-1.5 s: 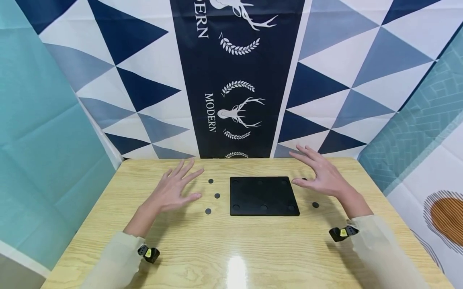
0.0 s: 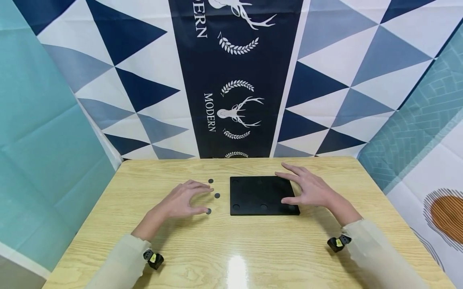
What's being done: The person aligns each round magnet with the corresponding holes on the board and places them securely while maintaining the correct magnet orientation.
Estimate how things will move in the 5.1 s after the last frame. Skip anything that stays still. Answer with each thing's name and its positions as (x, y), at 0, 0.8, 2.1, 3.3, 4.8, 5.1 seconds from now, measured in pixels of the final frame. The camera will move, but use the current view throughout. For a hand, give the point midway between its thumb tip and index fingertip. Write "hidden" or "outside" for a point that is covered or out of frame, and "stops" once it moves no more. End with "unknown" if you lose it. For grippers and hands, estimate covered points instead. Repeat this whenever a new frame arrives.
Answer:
round dark magnet: (209, 211) (209, 211) (209, 211) (209, 209) (216, 206) (218, 205)
left hand: (218, 200) (219, 205) (217, 211) (218, 211) (225, 208) (228, 207)
right hand: (286, 187) (286, 195) stops

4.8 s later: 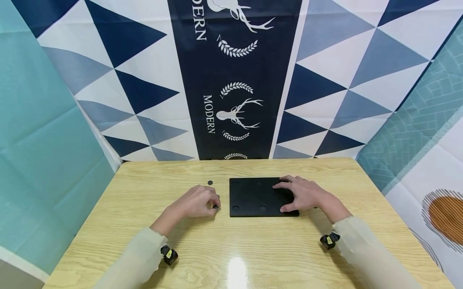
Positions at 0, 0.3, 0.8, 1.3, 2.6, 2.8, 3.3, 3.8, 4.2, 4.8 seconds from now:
round dark magnet: (216, 207) (217, 206) (222, 205) (227, 203) (235, 208) stops
left hand: (224, 210) (227, 209) (231, 207) (236, 205) (243, 209) (243, 210) (245, 210) (244, 210) (243, 210) (243, 202)

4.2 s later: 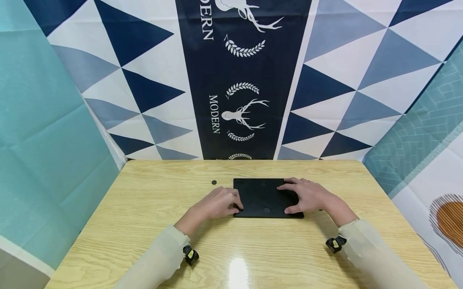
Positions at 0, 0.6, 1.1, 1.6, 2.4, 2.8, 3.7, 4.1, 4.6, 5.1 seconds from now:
left hand: (248, 211) (247, 203) (244, 200) (240, 197) (233, 192) (232, 194) (230, 196) stops

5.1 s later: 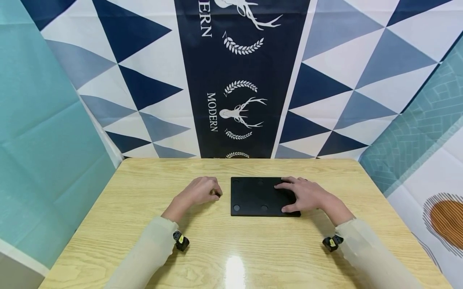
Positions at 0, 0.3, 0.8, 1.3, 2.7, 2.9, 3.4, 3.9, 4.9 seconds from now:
round dark magnet: (218, 195) (218, 196) (218, 195) (218, 194) (220, 187) (221, 186) (223, 184) (228, 183) (234, 181)
left hand: (228, 198) (227, 198) (228, 198) (228, 197) (230, 189) (231, 187) (233, 185) (237, 184) (242, 182)

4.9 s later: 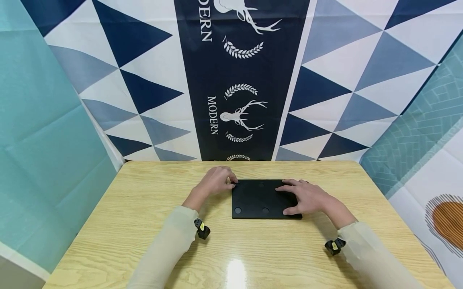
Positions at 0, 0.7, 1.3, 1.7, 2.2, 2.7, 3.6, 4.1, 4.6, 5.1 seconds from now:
left hand: (243, 185) (245, 183) (246, 185) (247, 185) (246, 185) (247, 184) (241, 180) (235, 179) (228, 178) (222, 178)

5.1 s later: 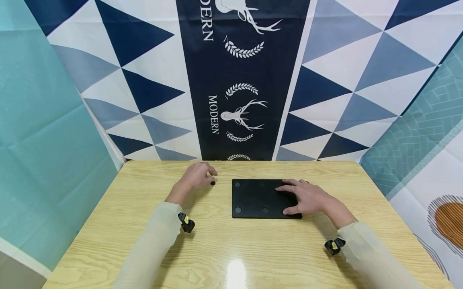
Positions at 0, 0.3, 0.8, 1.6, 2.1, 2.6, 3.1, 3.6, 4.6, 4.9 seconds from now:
round dark magnet: (213, 183) (213, 183) (213, 183) (213, 183) (213, 183) (213, 183) (214, 182) (215, 178) (222, 178) (224, 178)
left hand: (223, 178) (223, 180) (222, 183) (222, 184) (222, 184) (223, 184) (223, 183) (224, 180) (232, 180) (235, 180)

